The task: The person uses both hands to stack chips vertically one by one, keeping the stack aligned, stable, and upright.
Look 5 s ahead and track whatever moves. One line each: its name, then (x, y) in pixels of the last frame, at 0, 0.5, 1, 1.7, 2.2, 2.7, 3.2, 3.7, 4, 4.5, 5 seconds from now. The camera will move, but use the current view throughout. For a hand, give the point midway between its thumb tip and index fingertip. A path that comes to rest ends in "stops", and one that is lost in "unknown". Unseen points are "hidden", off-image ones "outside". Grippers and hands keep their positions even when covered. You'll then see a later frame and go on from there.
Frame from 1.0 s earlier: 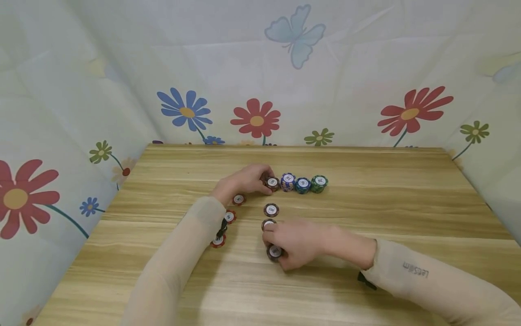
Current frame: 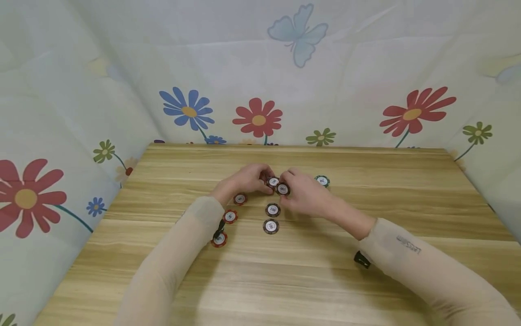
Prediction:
black poker chip: (282, 189) (278, 183) (276, 182) stops
right hand: (285, 190) (281, 185) (278, 184) (276, 185) (278, 184) (277, 181) (276, 201) (274, 223) (275, 227) (278, 227) (281, 226)

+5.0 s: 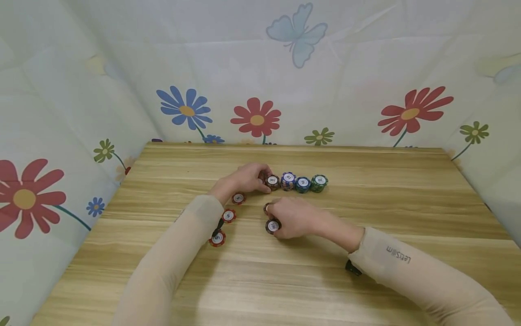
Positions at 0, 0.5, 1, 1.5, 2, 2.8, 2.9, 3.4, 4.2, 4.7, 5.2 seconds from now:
black poker chip: (273, 226) (278, 219) (280, 201) (279, 188) (275, 181) stops
right hand: (279, 225) (284, 220) (285, 202) (283, 190) (279, 183) (278, 182) (278, 182) (278, 182) (281, 187) (280, 207) (277, 211)

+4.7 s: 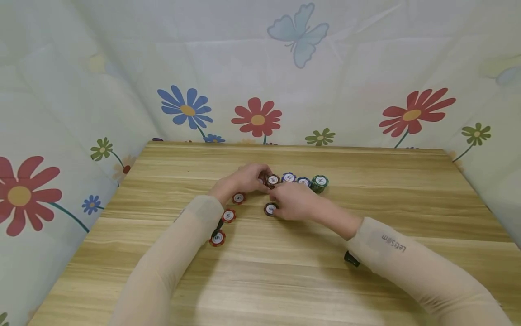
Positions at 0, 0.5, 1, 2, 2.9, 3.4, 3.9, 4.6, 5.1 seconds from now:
black poker chip: (271, 209) (271, 209) (272, 208) (274, 201) (275, 183) stops
right hand: (280, 207) (277, 211) (278, 211) (280, 202) (279, 185) (278, 183) (278, 182) (276, 177) (272, 177)

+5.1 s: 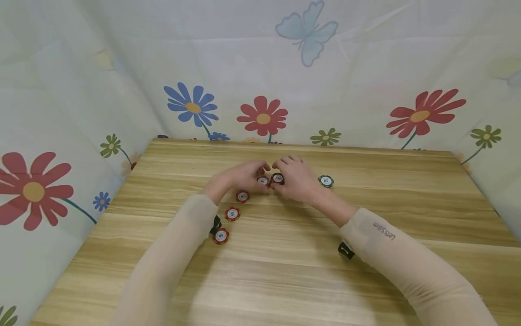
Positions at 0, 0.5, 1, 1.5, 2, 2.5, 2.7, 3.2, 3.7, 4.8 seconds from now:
red poker chip: (221, 235) (221, 235) (221, 235) (222, 236) (224, 236) (228, 236) (232, 229) (242, 209) (250, 197) (258, 184)
left hand: (273, 179) (256, 184) (234, 219) (229, 232) (227, 231) (232, 230) (236, 227) (247, 210) (255, 198) (264, 185)
right hand: (276, 176) (271, 183) stops

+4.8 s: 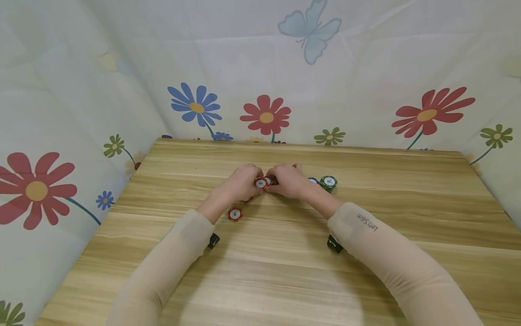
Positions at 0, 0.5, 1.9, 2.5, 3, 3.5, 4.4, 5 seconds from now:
left hand: (266, 184) (262, 186) (267, 182) (267, 181) (256, 185) (249, 199) (242, 213) (242, 208)

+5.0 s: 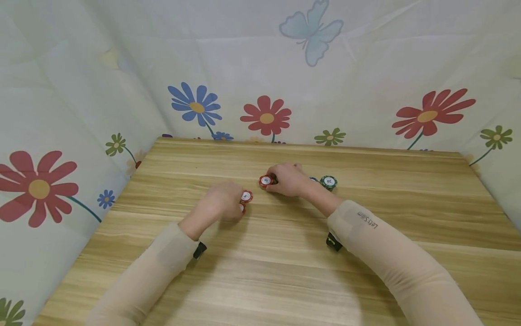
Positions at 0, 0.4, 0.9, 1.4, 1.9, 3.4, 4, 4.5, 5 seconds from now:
red poker chip: (241, 208) (252, 194) (258, 182) (262, 180) stops
left hand: (242, 208) (253, 197) (261, 184) (267, 180) (264, 182) (262, 183) (248, 199) stops

